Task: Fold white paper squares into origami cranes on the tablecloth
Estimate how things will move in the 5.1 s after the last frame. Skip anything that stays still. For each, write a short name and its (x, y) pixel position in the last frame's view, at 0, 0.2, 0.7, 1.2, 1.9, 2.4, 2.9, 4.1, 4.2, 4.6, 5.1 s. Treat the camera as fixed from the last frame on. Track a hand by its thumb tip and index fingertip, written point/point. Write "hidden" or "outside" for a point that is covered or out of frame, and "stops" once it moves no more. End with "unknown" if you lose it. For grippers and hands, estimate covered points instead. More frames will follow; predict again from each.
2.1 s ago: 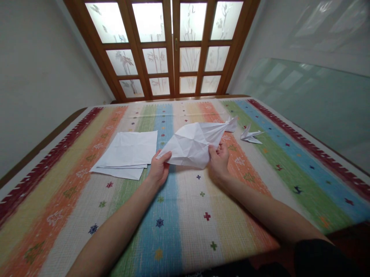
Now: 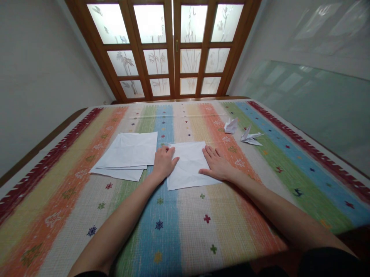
creased white paper square: (190, 163) (191, 162) (189, 162) (188, 162) (134, 145) (133, 148) stops
white origami crane paper: (250, 138) (250, 138) (250, 138) (250, 138) (250, 138) (248, 134) (189, 152) (189, 162) (189, 162) (193, 162) (190, 154)
left hand: (177, 158)/(174, 150) (177, 161)/(172, 147) (174, 151)/(166, 146) (181, 172)/(168, 158) (120, 160)/(118, 155) (142, 148)/(136, 141) (189, 160)/(183, 148) (185, 158)/(183, 154) (184, 157)/(184, 155) (187, 158)/(189, 158) (191, 162)/(188, 159)
right hand: (198, 171)/(202, 149) (198, 170)/(202, 149) (199, 166)/(206, 150) (200, 165)/(210, 150) (213, 153)/(220, 140) (231, 138)/(233, 133) (194, 156)/(189, 146) (196, 157)/(193, 151) (193, 160)/(192, 149) (189, 168)/(190, 153) (191, 161)/(193, 165)

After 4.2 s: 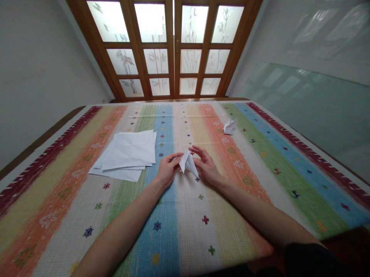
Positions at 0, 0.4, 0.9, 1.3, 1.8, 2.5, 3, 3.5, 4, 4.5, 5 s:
white origami crane paper: (188, 162) (192, 163) (190, 155) (187, 157) (186, 157) (188, 158) (188, 158) (190, 161) (187, 165) (189, 167) (198, 153)
left hand: (183, 158)/(183, 155) (186, 158)/(188, 158) (190, 162)/(187, 160) (187, 162)/(184, 162) (185, 162)/(183, 162) (190, 164)/(186, 161) (186, 162)/(184, 158) (187, 165)/(186, 157) (188, 168)/(185, 153) (171, 152)/(173, 154) (190, 166)/(192, 159)
right hand: (192, 161)/(191, 149) (187, 168)/(189, 154) (190, 162)/(192, 166) (190, 163)/(194, 165) (190, 166)/(192, 166) (192, 164)/(191, 160) (189, 165)/(192, 157) (190, 164)/(194, 159) (188, 167)/(188, 170) (190, 165)/(191, 167) (198, 154)/(200, 155)

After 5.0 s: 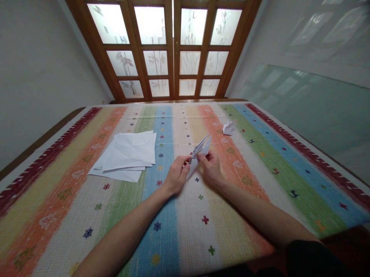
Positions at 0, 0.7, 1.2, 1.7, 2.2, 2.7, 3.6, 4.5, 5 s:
white origami crane paper: (197, 154) (191, 161) (186, 163) (186, 165) (188, 167) (195, 164) (194, 174) (192, 162) (189, 163)
left hand: (190, 166)/(192, 160) (192, 168)/(188, 159) (186, 162)/(186, 160) (182, 161)/(187, 159) (188, 165)/(179, 168) (187, 167)/(187, 170) (187, 173)/(194, 174) (188, 164)/(179, 166) (186, 162)/(175, 167)
right hand: (198, 154)/(200, 155) (196, 155)/(194, 156) (191, 162)/(190, 159) (187, 166)/(192, 165) (188, 164)/(192, 157) (194, 164)/(197, 161) (195, 175)/(199, 180) (192, 169)/(198, 156) (191, 168)/(192, 162)

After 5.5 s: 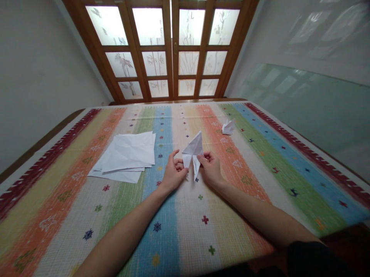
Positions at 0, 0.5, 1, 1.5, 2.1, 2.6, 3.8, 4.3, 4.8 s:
white origami crane paper: (192, 155) (193, 155) (190, 158) (188, 162) (191, 169) (184, 166) (189, 162) (196, 158) (196, 159)
left hand: (189, 169)/(180, 152) (188, 172)/(184, 153) (185, 164)/(181, 154) (182, 160)/(179, 164) (187, 163)/(184, 165) (173, 155)/(177, 153) (175, 157)/(174, 163) (189, 170)/(176, 147) (196, 175)/(167, 147)
right hand: (197, 155)/(201, 158) (201, 154)/(204, 151) (196, 158)/(198, 151) (196, 158)/(192, 158) (194, 159)/(193, 167) (191, 164)/(194, 170) (201, 152)/(201, 157) (204, 147)/(207, 152) (204, 149)/(204, 153)

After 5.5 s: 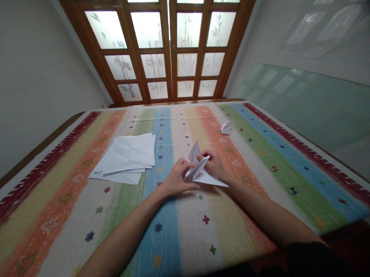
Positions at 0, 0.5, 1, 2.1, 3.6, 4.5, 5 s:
white origami crane paper: (198, 168) (198, 161) (191, 160) (186, 163) (185, 157) (189, 176) (188, 179)
left hand: (201, 189)/(197, 168) (189, 175)/(186, 177) (185, 173)/(182, 177) (168, 150)/(174, 156) (173, 156)/(174, 150) (174, 171)/(182, 165) (180, 167)/(181, 158)
right hand: (197, 156)/(199, 160) (204, 148)/(206, 154) (202, 156)/(205, 148) (195, 176)/(192, 169) (199, 163)/(192, 155) (213, 149)/(193, 165) (202, 168)/(190, 159)

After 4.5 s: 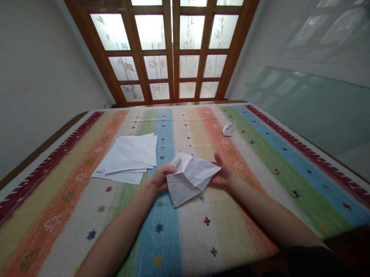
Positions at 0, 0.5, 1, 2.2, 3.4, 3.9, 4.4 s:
white origami crane paper: (190, 177) (190, 180) (187, 174) (190, 162) stops
left hand: (176, 172)/(184, 166) (182, 168)/(183, 159) (174, 166)/(174, 156) (195, 180)/(189, 162) (188, 161)/(179, 147) (186, 182)/(181, 163) (186, 185)/(181, 164)
right hand: (215, 151)/(195, 166) (204, 169)/(192, 160) (202, 166)/(193, 156) (207, 157)/(209, 140) (192, 163)/(198, 150) (194, 167)/(199, 151) (212, 189)/(207, 179)

